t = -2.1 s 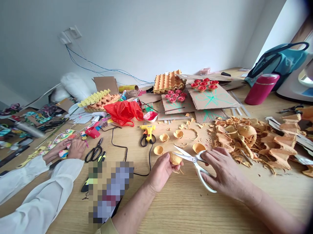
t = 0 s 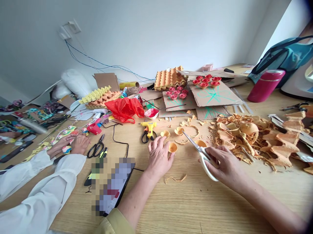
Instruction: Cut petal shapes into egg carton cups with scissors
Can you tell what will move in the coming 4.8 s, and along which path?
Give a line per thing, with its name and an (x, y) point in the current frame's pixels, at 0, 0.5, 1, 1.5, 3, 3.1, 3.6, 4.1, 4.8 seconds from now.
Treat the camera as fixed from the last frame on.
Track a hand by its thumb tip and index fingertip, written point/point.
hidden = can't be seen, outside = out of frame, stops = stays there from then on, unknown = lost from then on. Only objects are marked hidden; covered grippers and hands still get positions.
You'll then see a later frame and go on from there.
white-handled scissors: (201, 150) (197, 159) (208, 169) (198, 166) (204, 129) (205, 130) (204, 134) stops
left hand: (173, 153)/(172, 144) (158, 147)/(162, 138) (153, 144)/(159, 141) (169, 151)/(171, 151) (170, 153)/(170, 145) (171, 153)/(170, 145) (172, 153)/(173, 140) (175, 155)/(172, 139) (175, 154)/(172, 138)
right hand: (202, 158)/(210, 165) (201, 170)/(209, 176) (209, 176)/(219, 183) (198, 173)/(206, 179) (206, 140)/(211, 141) (206, 141)/(212, 142) (205, 145)/(211, 145) stops

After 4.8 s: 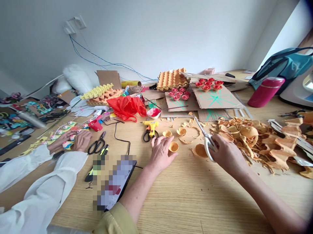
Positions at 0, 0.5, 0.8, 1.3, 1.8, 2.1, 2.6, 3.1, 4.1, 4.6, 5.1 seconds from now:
white-handled scissors: (205, 135) (206, 135) (201, 139) (202, 139) (199, 139) (202, 142) (201, 161) (200, 162) (199, 160) stops
orange egg carton cup: (201, 150) (201, 150) (197, 157) (192, 161) (190, 159) (187, 155) (180, 149) (178, 148) (182, 152) (181, 151) (180, 151)
left hand: (176, 154)/(175, 138) (178, 151)/(175, 137) (194, 166)/(195, 156) (191, 160)/(190, 164) (190, 161)/(190, 160) (184, 155)/(188, 152) (176, 151)/(180, 145) (174, 149)/(177, 143) (179, 153)/(181, 144) stops
right hand: (206, 146)/(212, 147) (207, 146)/(212, 147) (197, 151)/(205, 153) (198, 156)/(198, 152) (193, 158)/(194, 150) (200, 156)/(201, 156) (201, 171)/(207, 175) (203, 172)/(208, 175) (202, 171)/(209, 174) (201, 173)/(209, 176) (200, 173)/(209, 177)

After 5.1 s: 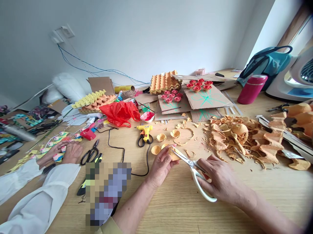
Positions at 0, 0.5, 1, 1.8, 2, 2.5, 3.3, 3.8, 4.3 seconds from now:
left hand: (171, 155)/(174, 146) (176, 159)/(178, 146) (175, 158)/(176, 146) (178, 159)/(178, 145) (176, 159)/(175, 143) (180, 161)/(178, 146) (175, 157)/(175, 143) (179, 160)/(179, 146) (179, 160)/(177, 145)
right hand: (194, 175)/(204, 178) (194, 174)/(201, 174) (194, 175)/(204, 178) (194, 175)/(204, 178) (194, 175)/(203, 179) (195, 173)/(200, 173) (194, 174)/(202, 178) (194, 173)/(198, 170) (194, 173)/(201, 174)

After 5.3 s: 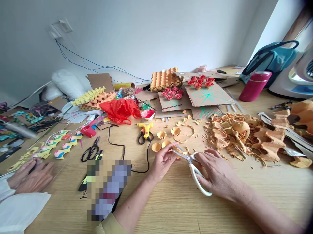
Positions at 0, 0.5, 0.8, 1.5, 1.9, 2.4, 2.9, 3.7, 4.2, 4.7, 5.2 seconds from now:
left hand: (177, 153)/(179, 144) (178, 155)/(177, 142) (176, 154)/(174, 139) (176, 153)/(178, 142) (174, 153)/(174, 139) (179, 158)/(177, 142) (179, 158)/(177, 142) (179, 157)/(178, 144) (178, 158)/(177, 142) (178, 155)/(179, 144) (178, 155)/(180, 147)
right hand: (193, 171)/(196, 167) (193, 172)/(200, 173) (193, 172)/(202, 176) (193, 173)/(201, 175) (194, 171)/(202, 177) (193, 170)/(195, 166) (193, 171)/(198, 171) (193, 171)/(197, 171) (193, 171)/(202, 175) (193, 170)/(195, 165) (193, 172)/(193, 162)

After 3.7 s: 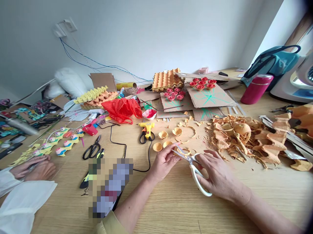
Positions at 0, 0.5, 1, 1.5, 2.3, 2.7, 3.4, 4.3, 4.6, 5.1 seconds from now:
white-handled scissors: (190, 159) (191, 161) (191, 159) (191, 158) (191, 159) (192, 161) (191, 160) (192, 162) (197, 151) (203, 152)
left hand: (181, 157)/(180, 144) (180, 157)/(179, 143) (180, 155)/(181, 144) (180, 155)/(182, 147) (181, 155)/(181, 147) (180, 155)/(181, 144) (181, 159)/(180, 143) (178, 156)/(173, 142) (172, 150)/(173, 139) (170, 150)/(175, 141)
right hand: (194, 172)/(199, 171) (194, 171)/(203, 175) (194, 170)/(196, 165) (194, 172)/(195, 162) (194, 171)/(196, 165) (194, 174)/(202, 175) (193, 173)/(201, 174) (194, 173)/(203, 178) (198, 162)/(207, 169) (204, 158)/(203, 167)

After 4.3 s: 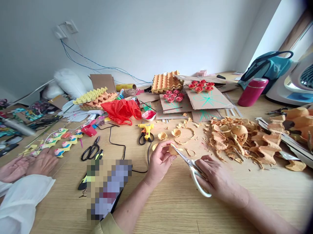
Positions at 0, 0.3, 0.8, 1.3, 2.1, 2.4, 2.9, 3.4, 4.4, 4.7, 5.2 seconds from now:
white-handled scissors: (191, 163) (196, 152) (202, 153) (201, 155) (211, 152) (206, 169) (213, 157) (206, 152) (202, 160) (201, 158) (203, 153)
orange egg carton cup: (173, 150) (172, 147) (174, 152) (175, 153) (179, 158) (180, 160) (180, 159) (180, 160) (183, 164) (183, 164) (190, 169)
left hand: (177, 156)/(172, 143) (171, 151)/(172, 140) (169, 151)/(174, 142) (177, 159)/(174, 148) (180, 164)/(182, 151) (180, 166)/(182, 152) (183, 169)/(181, 156) (183, 169)/(181, 152) (182, 161)/(182, 162) (180, 159)/(180, 159) (192, 170)/(189, 166)
right hand: (193, 173)/(201, 179) (196, 163)/(205, 169) (202, 158)/(202, 168) (199, 161)/(204, 168) (208, 156)/(218, 163) (210, 170)/(219, 176) (213, 165)/(224, 171) (208, 160)/(218, 166) (203, 167)/(208, 173) (201, 170)/(203, 171) (197, 169)/(198, 163)

